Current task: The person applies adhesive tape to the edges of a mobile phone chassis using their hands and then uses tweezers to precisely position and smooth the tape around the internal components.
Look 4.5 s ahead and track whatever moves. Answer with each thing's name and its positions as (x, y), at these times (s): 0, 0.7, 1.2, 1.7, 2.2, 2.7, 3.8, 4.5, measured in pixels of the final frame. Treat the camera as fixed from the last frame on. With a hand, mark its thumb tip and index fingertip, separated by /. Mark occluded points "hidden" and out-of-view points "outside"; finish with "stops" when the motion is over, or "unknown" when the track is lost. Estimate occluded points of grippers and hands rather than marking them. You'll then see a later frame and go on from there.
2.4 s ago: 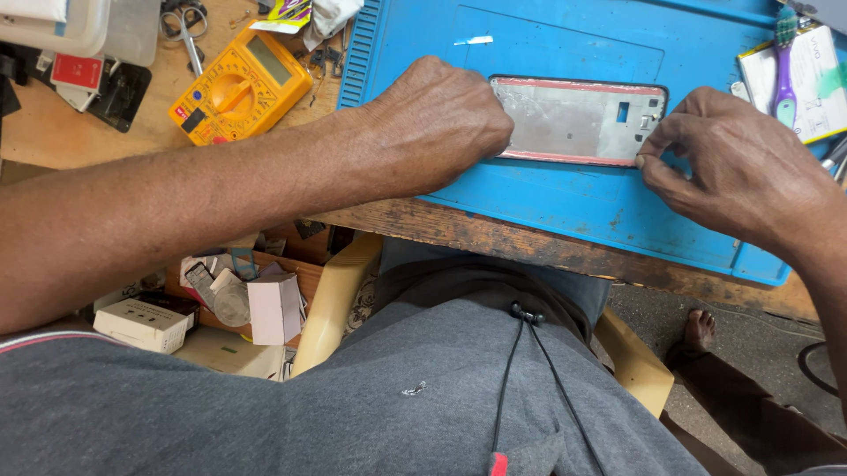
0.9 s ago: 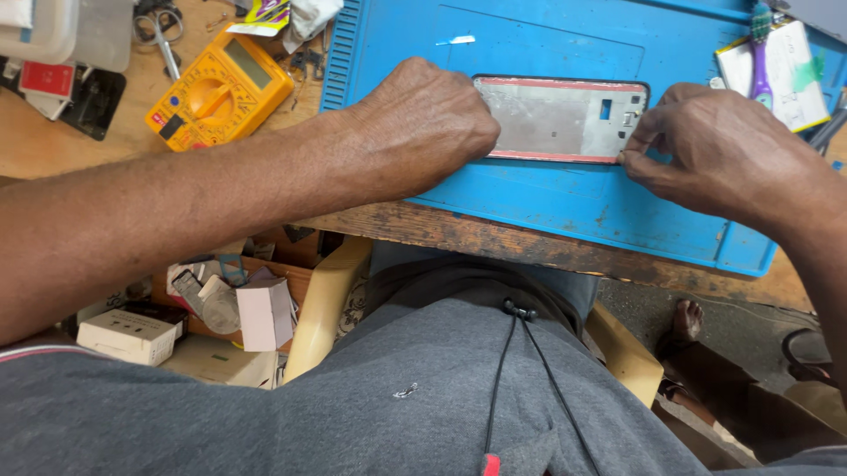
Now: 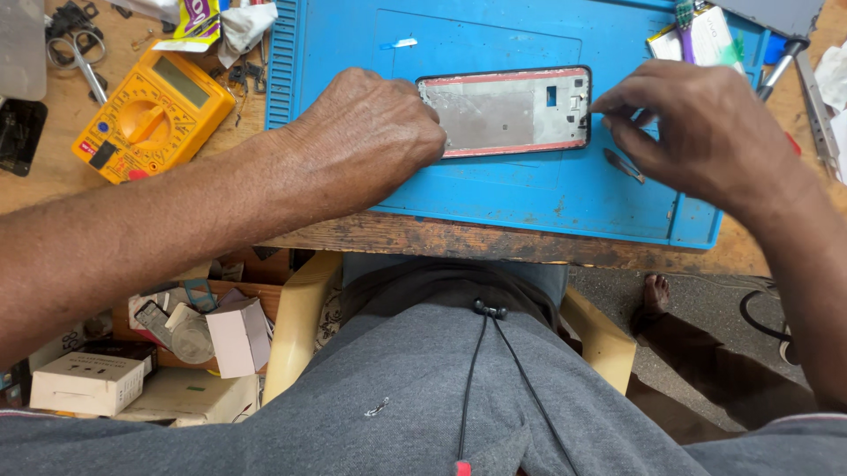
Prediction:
left hand: (407, 140)/(400, 150) (410, 136)/(398, 143) (409, 137)/(401, 146) (423, 135)/(409, 137) (407, 151)/(390, 160) (408, 152)/(393, 157) (405, 128)/(401, 133) (395, 119)/(390, 131)
right hand: (610, 128)/(604, 116) (537, 163)/(478, 150) (570, 151)/(537, 141) (572, 156)/(532, 143) (568, 157)/(518, 146) (539, 171)/(491, 150) (483, 181)/(445, 150) (665, 105)/(658, 88)

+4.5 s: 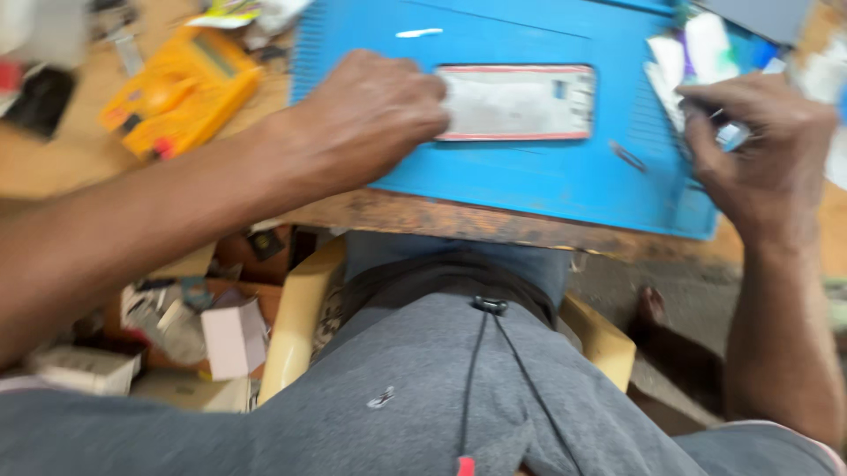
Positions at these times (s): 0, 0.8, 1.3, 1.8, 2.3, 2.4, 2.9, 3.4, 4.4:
small scalpel blade: (627, 157) (635, 145) (462, 145) hidden hidden hidden hidden hidden hidden
left hand: (420, 115)/(414, 127) (417, 134)/(420, 125) (411, 118)/(413, 129) (411, 121)/(413, 125) (407, 119)/(408, 125) (406, 118)/(407, 121) (407, 116)/(408, 130) (410, 122)/(420, 131) (398, 126)/(405, 134)
right hand: (675, 116)/(669, 100) (638, 161)/(636, 148) (484, 140)/(481, 131) (467, 141)/(461, 128) (477, 138)/(462, 127) (483, 140)/(460, 129) (487, 139)/(462, 125) (479, 138)/(457, 119) (491, 129)/(460, 114)

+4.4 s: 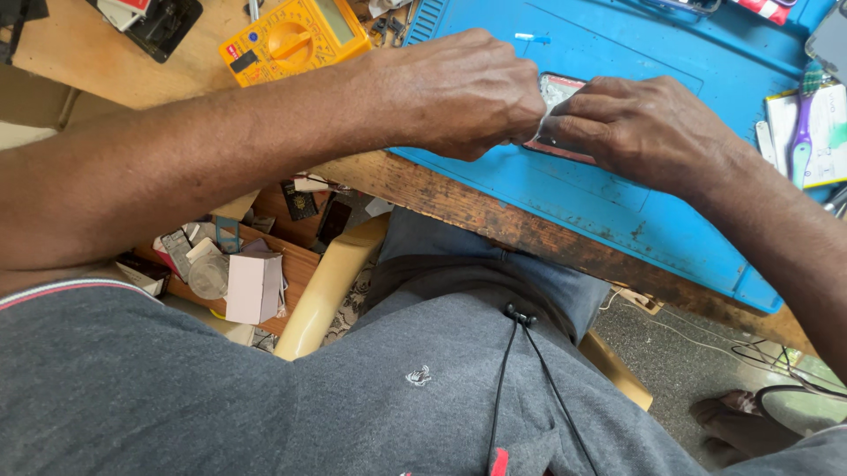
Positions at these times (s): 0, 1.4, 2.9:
left hand: (493, 120)/(497, 130) (482, 115)/(487, 126) outside
right hand: (578, 145)/(551, 124) (575, 142)/(551, 126) (760, 69)/(786, 35)

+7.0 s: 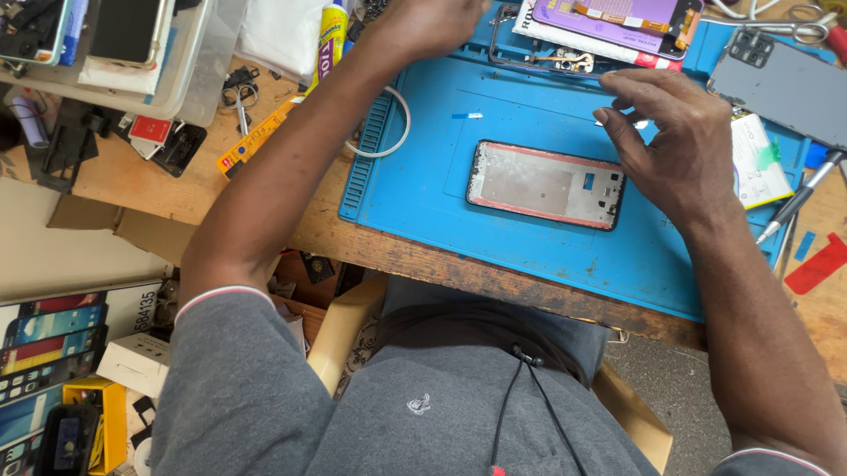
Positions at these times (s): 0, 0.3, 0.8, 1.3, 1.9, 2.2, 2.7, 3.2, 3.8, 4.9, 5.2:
phone chassis with red-taped edges: (545, 185) (545, 185) (545, 185) (545, 185) (504, 132) (495, 112) stops
tiny thin black strip: hidden hidden hidden (548, 196) (443, 198) (474, 193) (525, 208) (549, 202) (548, 203) (544, 209) (548, 211)
left hand: (500, 8)/(488, 10) (562, 105)/(568, 109) (568, 193)/(574, 186) (553, 185)/(537, 195) (436, 188)/(435, 199) (466, 187)/(468, 200) (515, 198)/(509, 213) (510, 220)/(522, 197) (517, 230)/(535, 195) (523, 238)/(530, 194) (503, 214)/(512, 187)
right hand: (603, 114)/(605, 90) (579, 143)/(589, 119) (581, 218)/(604, 196) (598, 228)/(619, 199) (543, 178)/(570, 117) (534, 179)/(542, 150) (534, 214)/(539, 208) (564, 210)/(569, 207) (563, 217)/(569, 213) (569, 219)/(565, 206) (558, 230)/(563, 219)

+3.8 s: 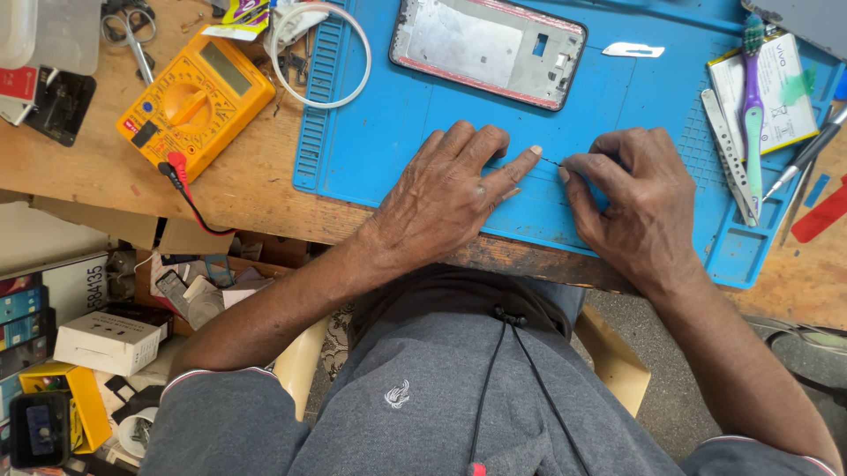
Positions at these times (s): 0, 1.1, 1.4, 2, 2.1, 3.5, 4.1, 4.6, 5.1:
tiny thin black strip: (551, 161) (546, 171) (550, 170) (542, 164) (545, 164) (538, 138) (537, 144) (537, 149) (533, 150)
perforated steel tweezers: (729, 155) (729, 155) (729, 155) (729, 155) (724, 139) (826, 111) (684, 135) stops
purple and green toothbrush: (753, 106) (753, 106) (753, 106) (753, 106) (734, 105) (754, 98) stops
left hand: (513, 196)/(535, 151) (520, 207)/(529, 151) (496, 180)/(508, 145) (493, 199)/(520, 168) (502, 205)/(527, 169) (512, 195)/(536, 149) (513, 210)/(530, 150) (492, 195)/(507, 156) (498, 212)/(516, 160)
right hand: (567, 174)/(575, 170) (575, 179)/(572, 164) (561, 191)/(568, 178) (730, 164)/(756, 143) (729, 174)/(757, 147) (776, 138)/(831, 98) (844, 149)/outside unknown

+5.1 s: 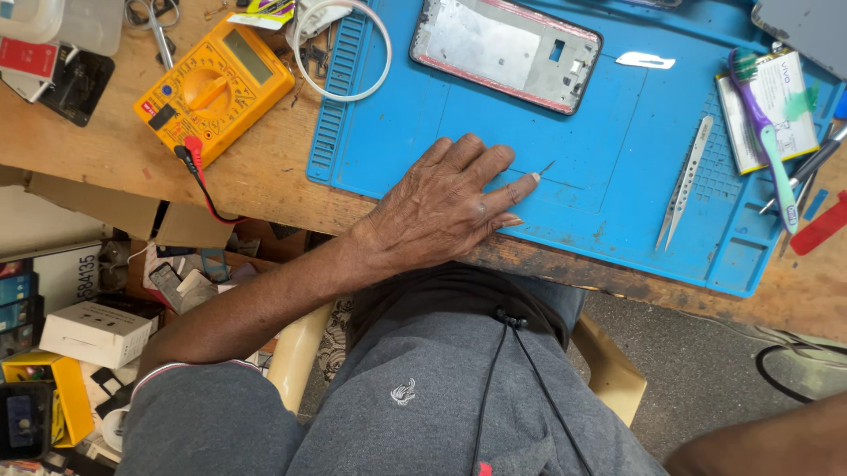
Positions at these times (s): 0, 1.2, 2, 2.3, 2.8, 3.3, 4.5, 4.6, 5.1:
long steel scalpel-like tool: hidden (708, 165) (681, 190) (686, 187) (680, 190) (681, 189) (685, 183) (683, 187) (682, 191)
right hand: (824, 222)/outside (603, 164)/(633, 155) (577, 176)/(593, 171) (578, 174)/(594, 171) (577, 175)/(593, 167) (576, 173)/(594, 169) (579, 168)/(596, 167) (578, 171)/(595, 168) (576, 175)/(592, 173)

